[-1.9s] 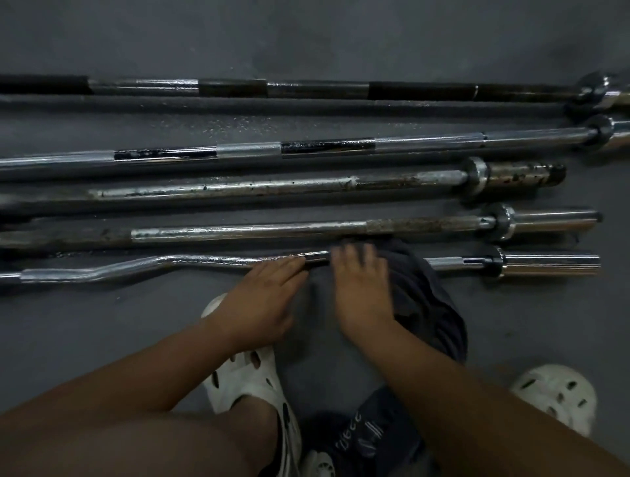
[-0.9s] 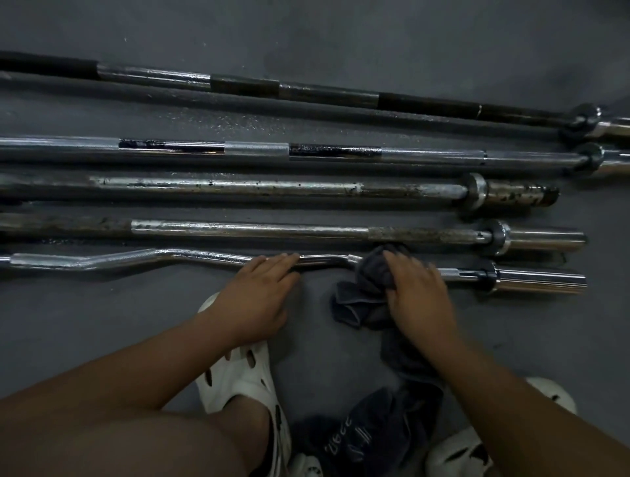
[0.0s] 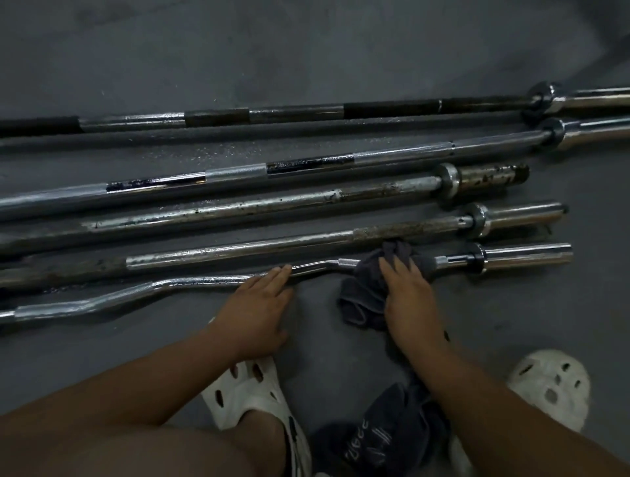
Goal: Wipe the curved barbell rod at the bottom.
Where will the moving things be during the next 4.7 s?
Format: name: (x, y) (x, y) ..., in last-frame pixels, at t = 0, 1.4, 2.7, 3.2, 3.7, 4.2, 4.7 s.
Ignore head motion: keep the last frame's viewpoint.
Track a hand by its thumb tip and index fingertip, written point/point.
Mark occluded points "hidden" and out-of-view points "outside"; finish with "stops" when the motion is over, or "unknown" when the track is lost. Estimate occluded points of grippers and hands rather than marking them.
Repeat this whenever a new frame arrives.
dark blue-gray towel: (379, 320) (362, 379) (359, 328) (320, 321) (347, 325) (344, 331) (299, 321)
left hand: (287, 329)/(293, 285) (181, 330)/(226, 279) (234, 338)/(253, 286) (237, 328)/(255, 277) (240, 331)/(256, 278) (235, 333)/(252, 295) (240, 327)/(257, 277)
right hand: (392, 296)/(385, 265) (380, 342)/(363, 323) (284, 306)/(275, 279) (317, 282)/(316, 272) (298, 281)/(299, 277) (263, 305)/(259, 278) (306, 294)/(300, 259)

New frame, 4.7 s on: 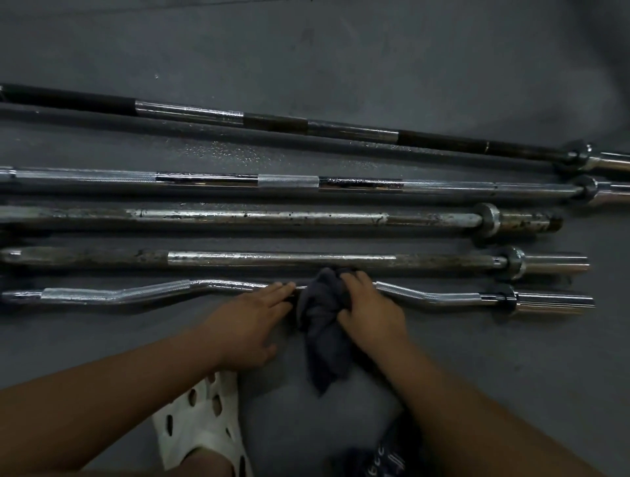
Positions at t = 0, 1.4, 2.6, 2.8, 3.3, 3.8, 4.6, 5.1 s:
dark blue-gray towel: (335, 339) (378, 359) (342, 363) (370, 370) (367, 363) (329, 355) (334, 380) (296, 397)
left hand: (283, 341)/(301, 290) (275, 351)/(297, 301) (264, 356)/(271, 314) (264, 356)/(270, 316) (262, 352)/(269, 312) (258, 350)/(265, 320) (251, 358)/(260, 325) (206, 352)/(238, 310)
right hand: (344, 313)/(340, 277) (309, 324)/(317, 287) (292, 317)/(305, 290) (299, 320)/(291, 306) (283, 340)/(274, 300) (328, 323)/(339, 277) (288, 332)/(285, 309) (317, 366)/(299, 312)

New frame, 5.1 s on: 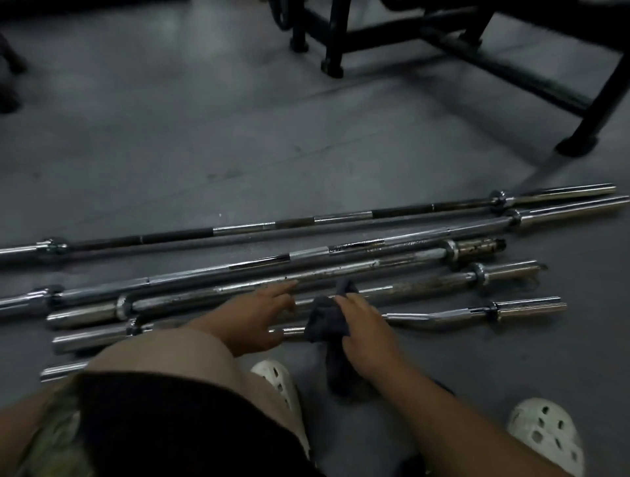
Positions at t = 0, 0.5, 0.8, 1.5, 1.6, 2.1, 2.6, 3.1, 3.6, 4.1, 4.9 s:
dark blue-gray towel: (340, 354) (339, 362) (336, 355) (381, 372) (371, 362) (380, 369) (381, 359) (395, 361) (398, 362) (377, 364) (375, 364)
left hand: (284, 330)/(297, 306) (261, 345)/(277, 321) (254, 350)/(268, 327) (230, 398)/(241, 361) (231, 398)/(241, 364) (247, 392)/(256, 347) (243, 408)/(250, 358) (242, 407)/(250, 356) (248, 403)/(254, 360) (262, 383)/(269, 331) (256, 391)/(263, 346)
right hand: (347, 332)/(330, 301) (355, 349)/(338, 315) (329, 341)/(331, 312) (304, 363)/(299, 338) (296, 356)/(288, 341) (312, 360)/(308, 332) (309, 354)/(307, 329) (360, 349)/(345, 326) (341, 355)/(340, 329) (353, 337)/(347, 317) (301, 345)/(298, 331)

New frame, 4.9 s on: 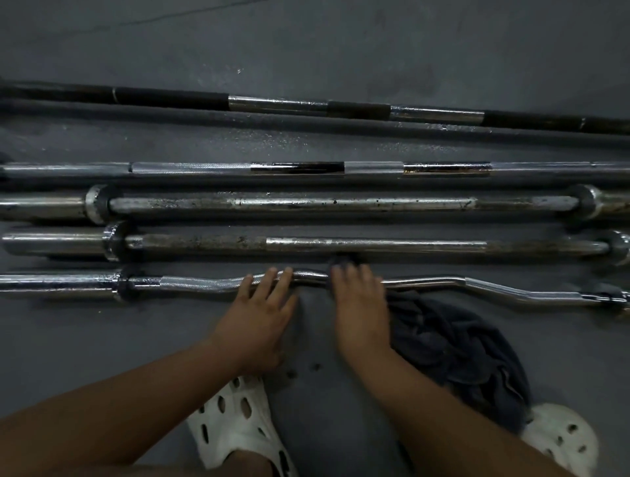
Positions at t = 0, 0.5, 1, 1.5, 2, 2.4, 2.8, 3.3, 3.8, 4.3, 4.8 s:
dark blue-gray towel: (443, 349) (434, 338) (424, 339) (421, 348) (424, 345) (419, 350) (413, 358) (422, 351) (361, 338) (354, 348) (416, 337)
left hand: (281, 350)/(293, 290) (281, 336)/(289, 283) (278, 342)/(279, 298) (281, 338)/(281, 299) (279, 344)/(281, 305) (285, 347)/(291, 297) (279, 338)/(298, 291) (292, 333)/(305, 287) (305, 332)/(314, 277) (304, 329)/(315, 273) (297, 337)/(313, 275)
right hand: (344, 299)/(340, 275) (344, 316)/(335, 280) (370, 322)/(366, 284) (407, 313)/(404, 281) (409, 312)/(428, 284) (404, 299)/(415, 280) (413, 299)/(402, 280) (420, 318)/(426, 275) (369, 307)/(369, 301) (343, 302)/(333, 272) (466, 300)/(462, 275)

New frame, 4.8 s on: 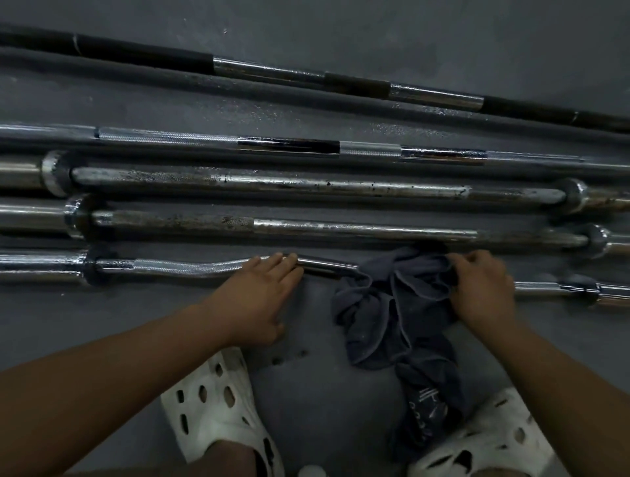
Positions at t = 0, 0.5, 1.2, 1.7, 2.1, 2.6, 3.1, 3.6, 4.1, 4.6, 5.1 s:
dark blue-gray towel: (404, 325) (393, 330) (372, 330) (373, 327) (378, 326) (375, 333) (380, 341) (349, 344) (335, 344) (335, 342) (342, 336)
left hand: (285, 325)/(304, 261) (290, 325)/(305, 261) (286, 326)/(293, 282) stops
right hand: (454, 289)/(452, 264) (436, 290)/(434, 268) (365, 304)/(360, 259) (359, 305)/(375, 256) (358, 318)/(380, 265) (370, 301)/(381, 290) (404, 301)/(411, 297) (386, 294)/(387, 261) (320, 302)/(329, 256) (335, 304)/(330, 254) (360, 329)/(350, 278)

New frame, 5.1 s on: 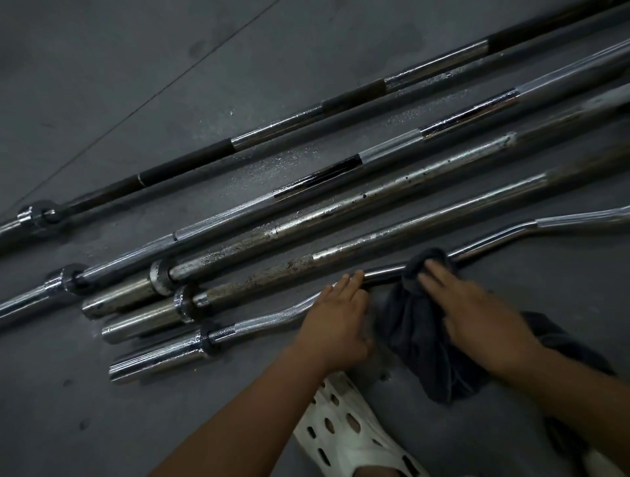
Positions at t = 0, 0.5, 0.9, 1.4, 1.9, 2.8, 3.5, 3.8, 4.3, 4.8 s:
dark blue-gray towel: (438, 334) (445, 332) (477, 368) outside (369, 365) (357, 336) (353, 338) (363, 337) (347, 351) (344, 350)
left hand: (371, 334)/(365, 299) (368, 341)/(364, 307) (326, 360)/(330, 299) outside/(151, 391) (202, 381)/(214, 327) (233, 387)/(247, 335) (234, 416)/(246, 340) (238, 406)/(249, 331) (247, 393)/(251, 319) (243, 394)/(249, 320)
right hand: (455, 321)/(422, 274) (436, 302)/(421, 255) (413, 327)/(384, 293) outside/(329, 450) (366, 337)/(344, 334) (339, 330)/(330, 281) (321, 358)/(315, 296) (353, 295)/(343, 270) (304, 344)/(282, 301) (358, 321)/(347, 272)

